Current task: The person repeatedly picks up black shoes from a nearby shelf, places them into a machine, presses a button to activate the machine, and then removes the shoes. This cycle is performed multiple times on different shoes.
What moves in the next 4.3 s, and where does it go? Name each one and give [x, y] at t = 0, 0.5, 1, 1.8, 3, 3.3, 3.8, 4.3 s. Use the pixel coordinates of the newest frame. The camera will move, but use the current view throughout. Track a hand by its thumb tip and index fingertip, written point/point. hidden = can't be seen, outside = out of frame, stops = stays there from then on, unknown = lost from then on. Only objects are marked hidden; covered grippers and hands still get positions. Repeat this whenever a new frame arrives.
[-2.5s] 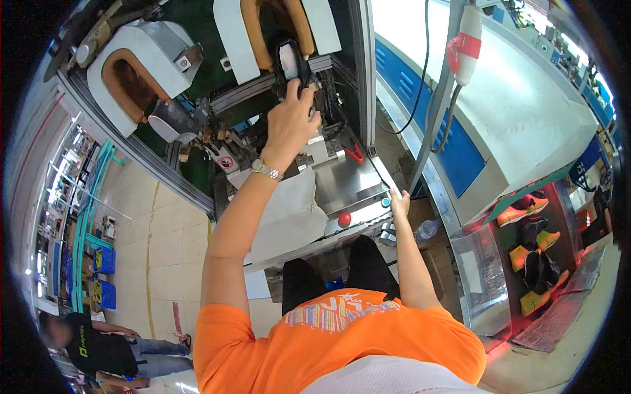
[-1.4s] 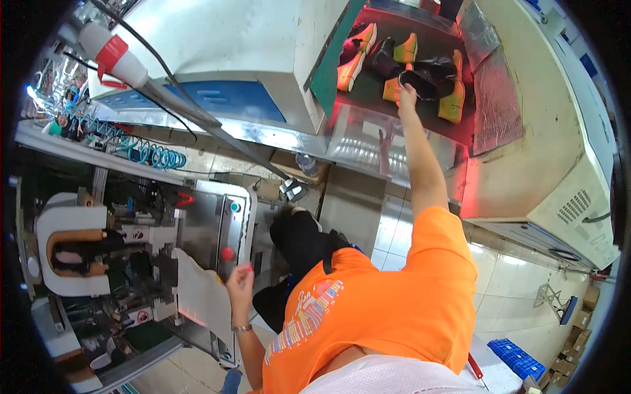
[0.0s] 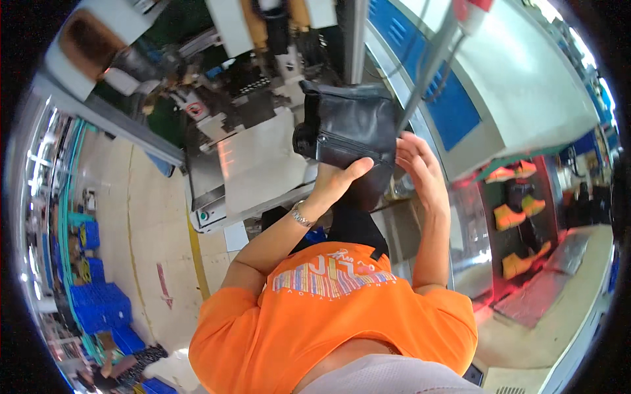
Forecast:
black leather boot upper: [350, 136] [127, 249] [57, 267] [128, 93] [116, 98] [121, 84] [121, 88] [132, 79]
left hand: [366, 161]/[362, 142] [221, 151]/[243, 131] [166, 187]/[178, 178] [126, 75]/[127, 72] [128, 103]/[126, 88] [145, 109]/[141, 92] [155, 103]/[146, 88] [153, 105]/[150, 98]
right hand: [415, 154]/[403, 139] [262, 134]/[257, 142] [202, 149]/[206, 145] [164, 41]/[162, 37] [194, 89]/[191, 88] [196, 77]/[190, 82] [201, 79]/[193, 82] [203, 80]/[193, 82]

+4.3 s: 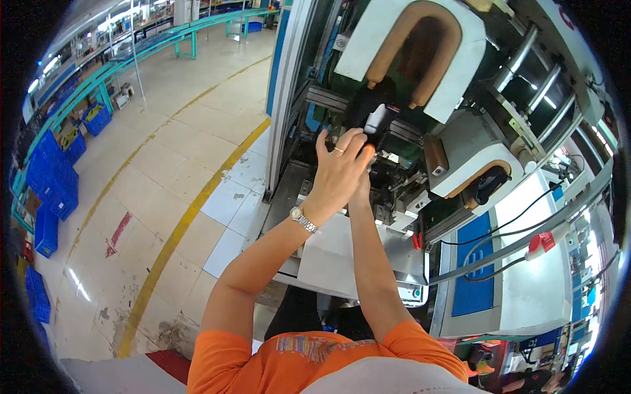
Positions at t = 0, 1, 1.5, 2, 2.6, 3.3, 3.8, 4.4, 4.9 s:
black leather boot upper: [486, 185] [486, 185] [486, 185] [486, 185] [476, 255] [442, 365] [512, 354] hidden hidden
left hand: [365, 161]/[368, 153] [368, 156]/[364, 153] [368, 154]/[365, 149] [380, 184]/[387, 171] [451, 289]/[458, 249] [425, 353]/[419, 347] [399, 319]/[397, 312] [400, 332]/[401, 326] [369, 319]/[368, 316]
right hand: [363, 156]/[354, 148] [261, 266]/[257, 257] [300, 267]/[295, 253] [489, 264]/[493, 260] [505, 280]/[511, 267] [451, 371]/[453, 367] [519, 362]/[514, 364] [433, 393]/[433, 391] outside

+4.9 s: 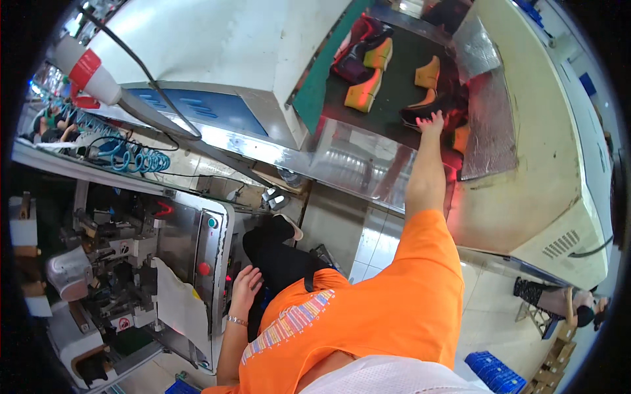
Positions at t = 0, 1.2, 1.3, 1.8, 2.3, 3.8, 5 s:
black leather boot upper: [434, 110] [131, 312] [109, 293] [78, 251] [80, 273] [82, 250] [74, 278]
left hand: [250, 273]/[251, 266] [113, 306]/[113, 296] [89, 307]/[90, 300] [57, 279]/[59, 274] [104, 297]/[92, 298] [125, 285]/[99, 277] [128, 279]/[104, 280]
right hand: [438, 109]/[432, 109] [111, 239]/[112, 240] [83, 233]/[85, 235] [54, 217]/[54, 220] [112, 254]/[111, 263] [130, 242]/[130, 240] [228, 203]/[226, 176]

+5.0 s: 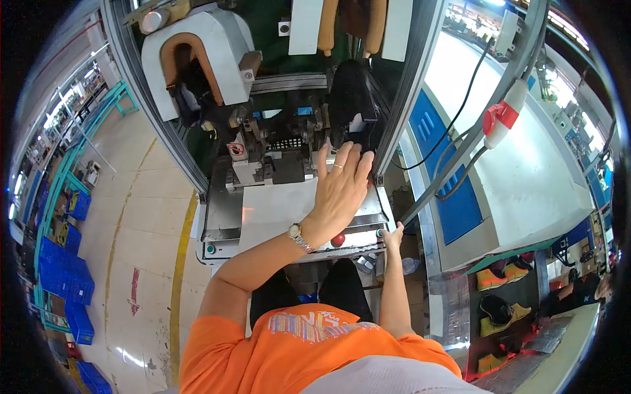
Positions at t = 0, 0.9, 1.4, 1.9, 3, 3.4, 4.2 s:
black leather boot upper: [200, 97] [200, 97] [200, 97] [200, 97] [487, 320] [489, 290] [491, 270]
black leather boot upper: [353, 106] [342, 81] [350, 85] [348, 91] stops
left hand: [367, 181]/[369, 155] [349, 143]/[350, 133] [347, 144]/[348, 141] [175, 95]/[169, 108] [481, 271]/[493, 258] [488, 250]/[515, 233] [489, 248]/[514, 235]
right hand: [382, 232]/[401, 222] [392, 225]/[402, 225] [399, 224]/[407, 226] [402, 212]/[411, 205] [477, 318]/[475, 313] [484, 287]/[484, 288] [469, 288]/[480, 280]

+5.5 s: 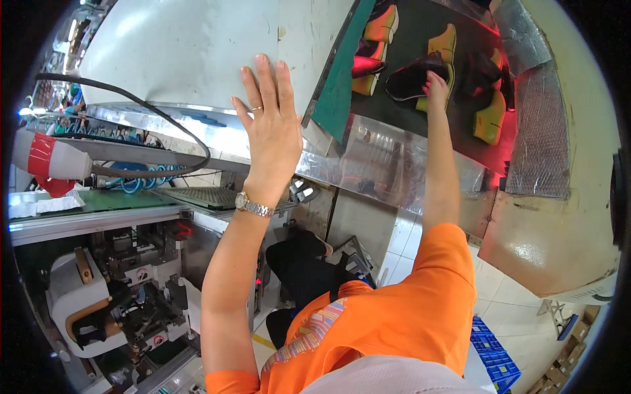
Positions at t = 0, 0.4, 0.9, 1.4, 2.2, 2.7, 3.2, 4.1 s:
black leather boot upper: [416, 81] [438, 52] [317, 289] [223, 393] [148, 392] [128, 369] [127, 369] [129, 380]
right hand: [428, 75]/[432, 72] [447, 62]/[447, 59] [363, 219]/[349, 200] [208, 365]/[206, 350] [124, 369]/[119, 366] [105, 350]/[100, 344] [109, 336]/[109, 330] [139, 327]/[141, 329]

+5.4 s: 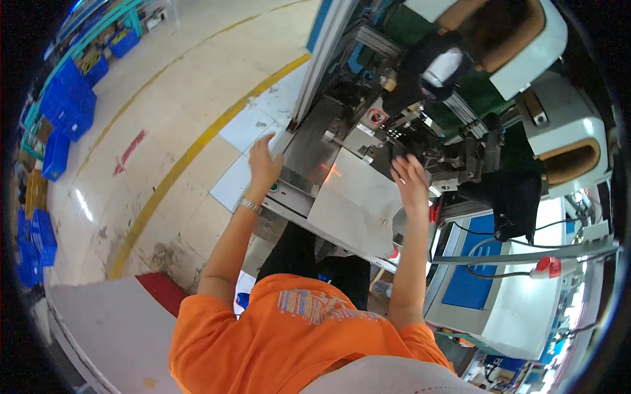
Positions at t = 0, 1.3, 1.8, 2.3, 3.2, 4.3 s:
black leather boot upper: [510, 200] [450, 269] [430, 339] [448, 366] [467, 352] [467, 352]
black leather boot upper: hidden [435, 387] [435, 387] [435, 387] [446, 379] [468, 317]
left hand: [280, 154]/[276, 134] [436, 301]/[448, 278] [437, 334]/[436, 337] [380, 309]/[379, 305] [386, 286]/[384, 284] [479, 291]/[474, 287]
right hand: [414, 165]/[409, 157] [491, 295]/[505, 289] [419, 365]/[422, 358] [457, 373]/[453, 375] [437, 387]/[437, 387] [483, 292]/[478, 282]

